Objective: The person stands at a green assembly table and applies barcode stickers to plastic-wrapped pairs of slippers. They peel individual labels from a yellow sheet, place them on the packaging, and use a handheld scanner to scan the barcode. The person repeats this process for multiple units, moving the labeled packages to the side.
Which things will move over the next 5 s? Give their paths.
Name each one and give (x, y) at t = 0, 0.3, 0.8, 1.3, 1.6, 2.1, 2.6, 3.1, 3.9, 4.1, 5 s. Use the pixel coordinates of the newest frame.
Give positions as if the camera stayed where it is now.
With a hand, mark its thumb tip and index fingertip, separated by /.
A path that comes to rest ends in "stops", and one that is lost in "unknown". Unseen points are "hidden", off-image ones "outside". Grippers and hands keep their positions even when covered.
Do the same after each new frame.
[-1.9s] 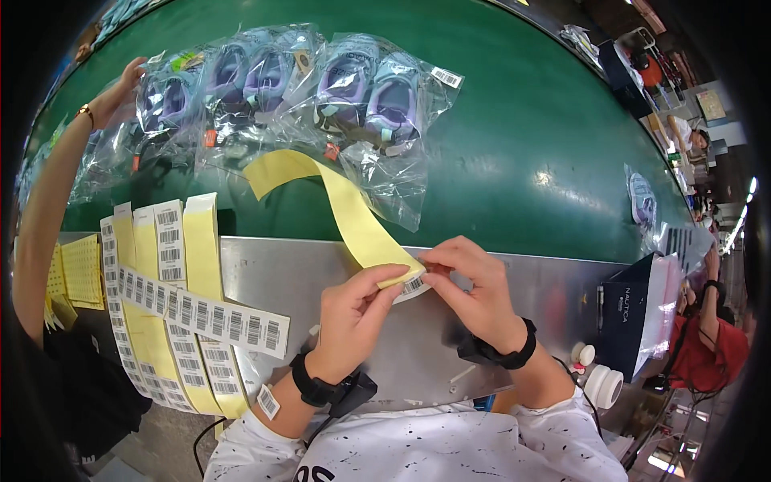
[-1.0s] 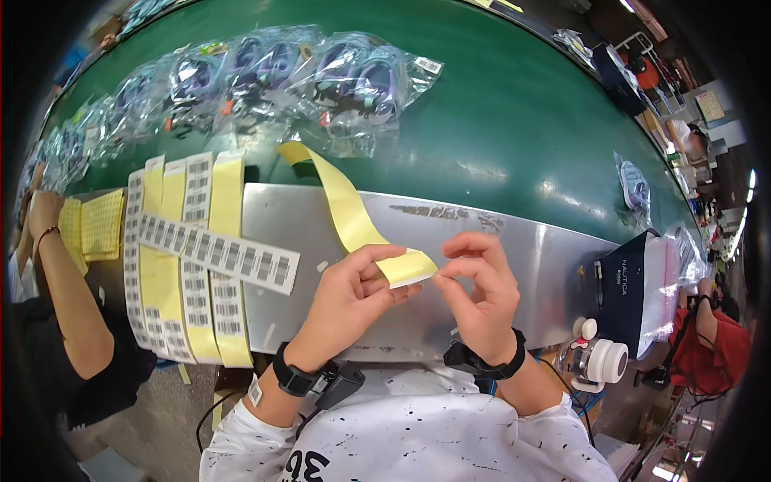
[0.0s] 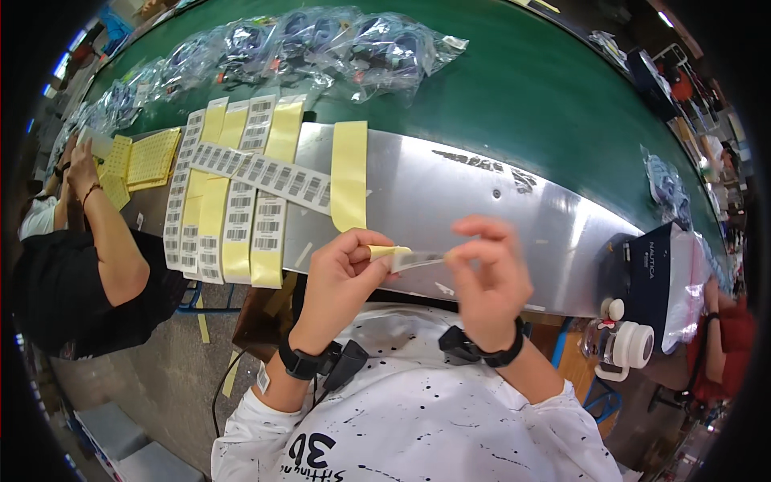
yellow label backing strip: (349, 193) (327, 261) hidden hidden hidden hidden hidden hidden hidden hidden hidden
single barcode sticker: (419, 259) (470, 214) (459, 218) (487, 185) (490, 181) (497, 176) (603, 113) (581, 92) (533, 56) (608, 80) (570, 95)
brown cardboard waste box: (265, 319) (265, 319) (265, 319) (271, 322) (257, 331) (270, 337) (287, 310) stops
bagged pair of blue slippers: (666, 190) (666, 190) (666, 190) (666, 190) (666, 190) (666, 190) (666, 190) (655, 176) (511, 108) stops
left hand: (387, 262)/(389, 247) (274, 325)/(281, 339) (288, 342)/(279, 332) (251, 321)/(252, 320) (242, 360)/(242, 360) (248, 347)/(244, 348) (200, 321)/(202, 322) (380, 187)/(374, 161) (402, 187)/(402, 166) (406, 189)/(406, 169) (410, 191)/(412, 173)
right hand: (451, 252)/(456, 249) (502, 227)/(495, 219) (491, 227)/(484, 222) (492, 227)/(505, 200) (491, 227)/(508, 198) (478, 226)/(506, 196) (570, 129)/(597, 127) (640, 180)/(665, 181) (534, 109)/(547, 74) (581, 98)/(594, 89) (574, 99)/(572, 100)

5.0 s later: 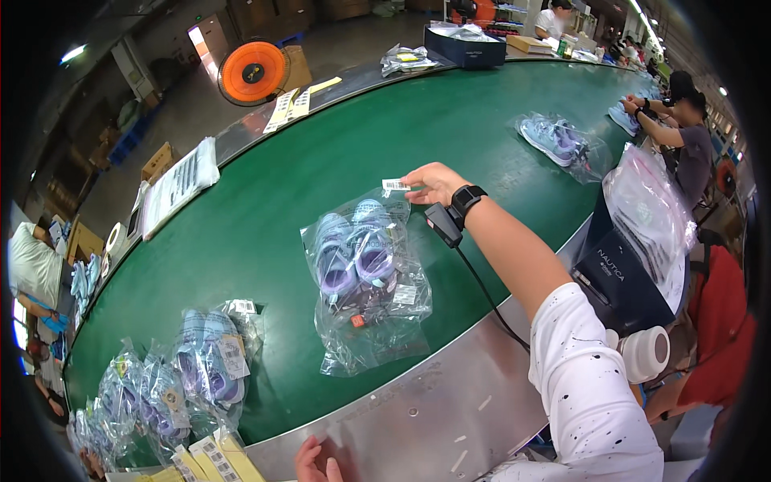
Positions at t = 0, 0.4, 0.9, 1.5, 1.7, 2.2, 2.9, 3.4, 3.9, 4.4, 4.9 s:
single barcode sticker: (395, 184) (391, 194) (387, 195) (333, 252) stops
left hand: (331, 460)/(320, 446) (335, 458)/(325, 447) (345, 451)/(331, 440) (347, 473)/(331, 463) outside outside outside outside outside outside/(258, 479) outside
right hand: (403, 178)/(404, 180) (396, 193)/(399, 185) (373, 229)/(372, 197) outside unknown

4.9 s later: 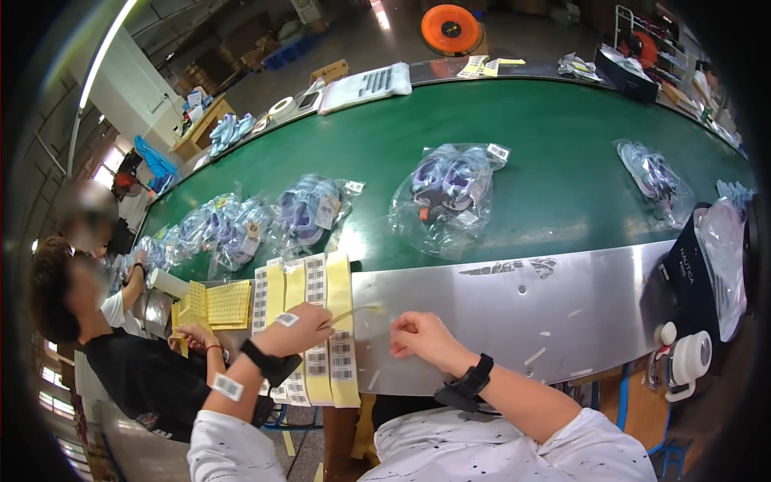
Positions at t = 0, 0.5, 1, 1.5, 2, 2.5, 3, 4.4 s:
rubber-banded bundle of barcode strips: (337, 317) (351, 301) (367, 315) (375, 324) (369, 334) (360, 339) (360, 341) (355, 326)
long barcode label strip: hidden (377, 329) (377, 327) (393, 341) (401, 358) (397, 364) (407, 368) (453, 382)
left hand: (335, 332)/(328, 326) (325, 259)/(350, 258) (325, 297)/(371, 277) (325, 295)/(369, 279) (314, 308)/(349, 295) (297, 313)/(333, 301) (289, 312)/(324, 301) (320, 304)/(337, 289)
right hand: (396, 333)/(394, 330) (414, 361)/(407, 361) (433, 367)/(444, 373) (445, 378)/(449, 395) (477, 397)/(485, 409) (480, 400)/(486, 412) (500, 403)/(520, 409) (545, 398)/(547, 397)

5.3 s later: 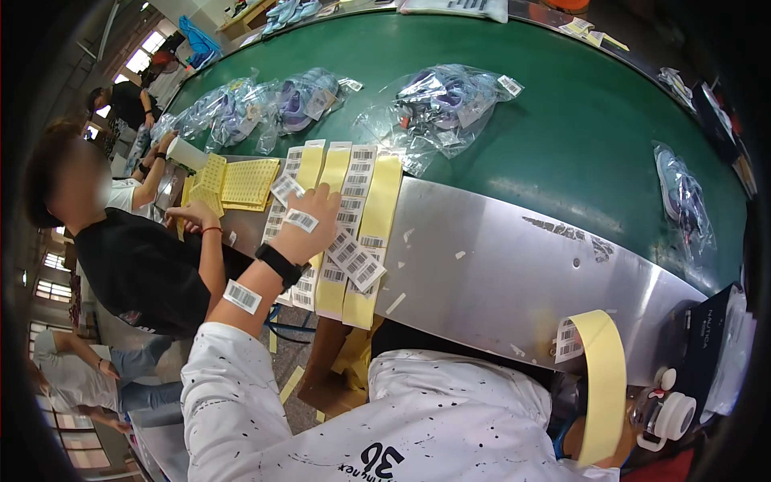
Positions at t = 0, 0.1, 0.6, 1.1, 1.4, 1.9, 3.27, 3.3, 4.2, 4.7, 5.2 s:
long barcode label strip: (600, 337) (593, 339) (607, 313) (604, 313) (591, 309) (564, 281) (560, 230) (559, 228) (556, 228) (559, 242) (558, 233)
left hand: (328, 222)/(329, 209) (330, 222)/(335, 208) (295, 274)/(285, 265) (306, 301)/(323, 292) (312, 291)/(326, 279) (309, 298)/(322, 287) (346, 305)/(337, 298) (346, 305)/(336, 297) (333, 238)/(329, 229) (362, 213)/(343, 197) (388, 222)/(365, 207)
right hand: (573, 336)/(570, 333) (575, 336)/(572, 333) (593, 325)/(595, 310) (590, 306)/(586, 300) (586, 299)/(578, 295) (586, 295)/(578, 296) (576, 302)/(567, 302) (576, 301)/(567, 302) (575, 300)/(567, 304) stops

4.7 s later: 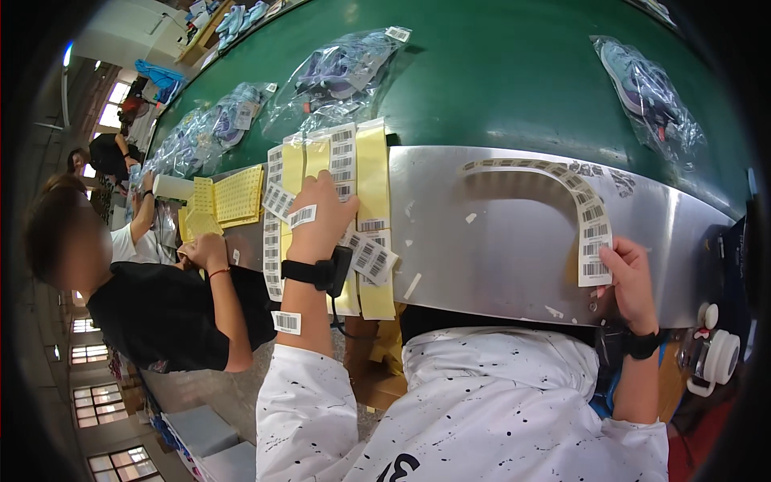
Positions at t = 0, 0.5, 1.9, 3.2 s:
long barcode label strip: (569, 181) (566, 171) (562, 162) (563, 170)
left hand: (352, 197)/(329, 186) (379, 200)/(352, 190) (282, 307)/(291, 281) (284, 298)/(293, 276)

